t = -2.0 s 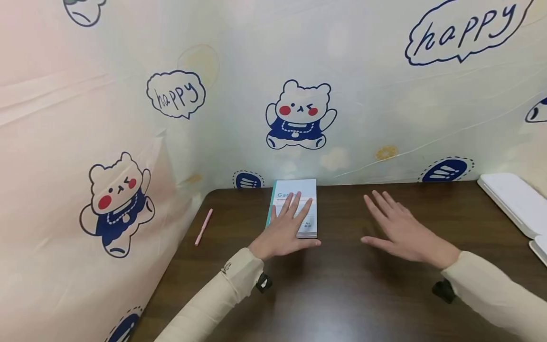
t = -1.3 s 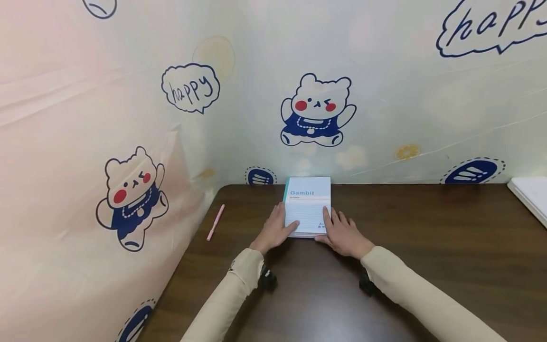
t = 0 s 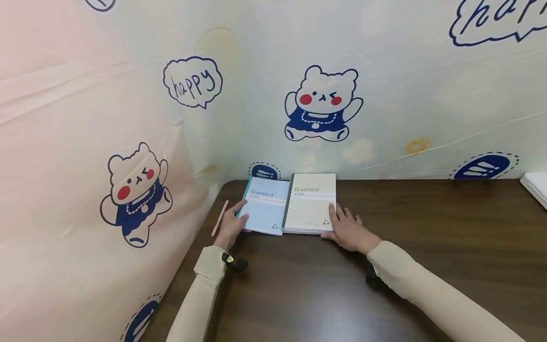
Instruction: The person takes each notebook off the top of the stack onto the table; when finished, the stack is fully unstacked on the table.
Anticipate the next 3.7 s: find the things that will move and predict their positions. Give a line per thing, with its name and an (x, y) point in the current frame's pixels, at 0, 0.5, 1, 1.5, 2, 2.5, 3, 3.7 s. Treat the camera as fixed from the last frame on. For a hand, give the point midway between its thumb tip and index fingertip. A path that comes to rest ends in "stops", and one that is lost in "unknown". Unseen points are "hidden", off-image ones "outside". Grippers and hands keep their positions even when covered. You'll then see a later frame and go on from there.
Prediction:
cream Gambit notebook: (310, 200) (310, 200) (310, 200) (312, 201) (319, 199) (362, 191) (365, 204) (367, 205)
left hand: (239, 208) (242, 211) (289, 215) stops
right hand: (319, 219) (318, 219) (318, 219) (316, 210) (326, 202) (372, 196) (376, 208) (350, 204)

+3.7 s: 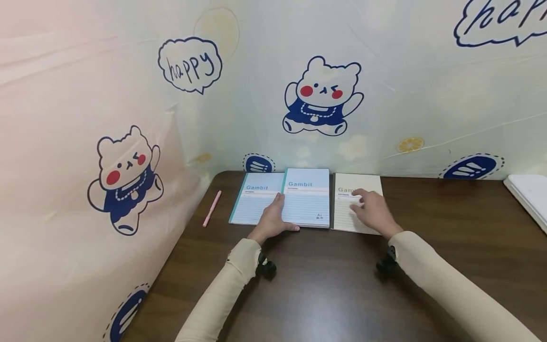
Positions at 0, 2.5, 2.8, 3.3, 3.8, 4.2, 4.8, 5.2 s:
blue Gambit notebook: (306, 196) (427, 206) stops
cream Gambit notebook: hidden (309, 196) (309, 196) (309, 196) (308, 193) (268, 202) (240, 271) (242, 271)
left hand: (283, 210) (285, 211) (286, 211) (286, 206) (281, 186) (239, 202) (211, 270) (213, 271)
right hand: (345, 200) (407, 207) (332, 214) (312, 216) stops

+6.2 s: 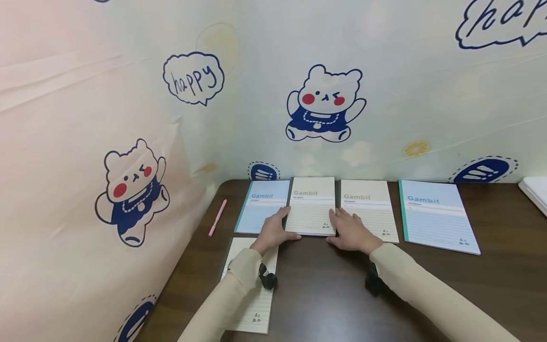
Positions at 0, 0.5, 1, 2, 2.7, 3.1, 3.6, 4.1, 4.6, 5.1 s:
cream Gambit notebook: (311, 204) (311, 204) (316, 202) (308, 287) stops
blue Gambit notebook: hidden hidden hidden (310, 206) (310, 206) (310, 205) (311, 204) (311, 201) (362, 219) (392, 297)
right hand: (320, 226) (316, 216) (325, 203) (317, 297) (319, 222) (312, 216) (314, 215) (319, 201) (371, 224) (407, 309)

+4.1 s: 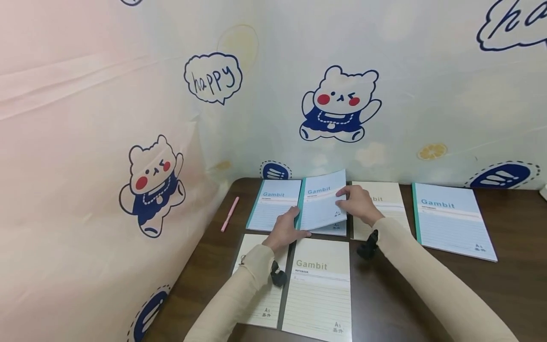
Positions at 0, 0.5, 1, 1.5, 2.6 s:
blue Gambit notebook: (323, 200) (374, 220) (403, 299) (399, 297) (399, 297)
right hand: (331, 201) (384, 225) (419, 312) unknown

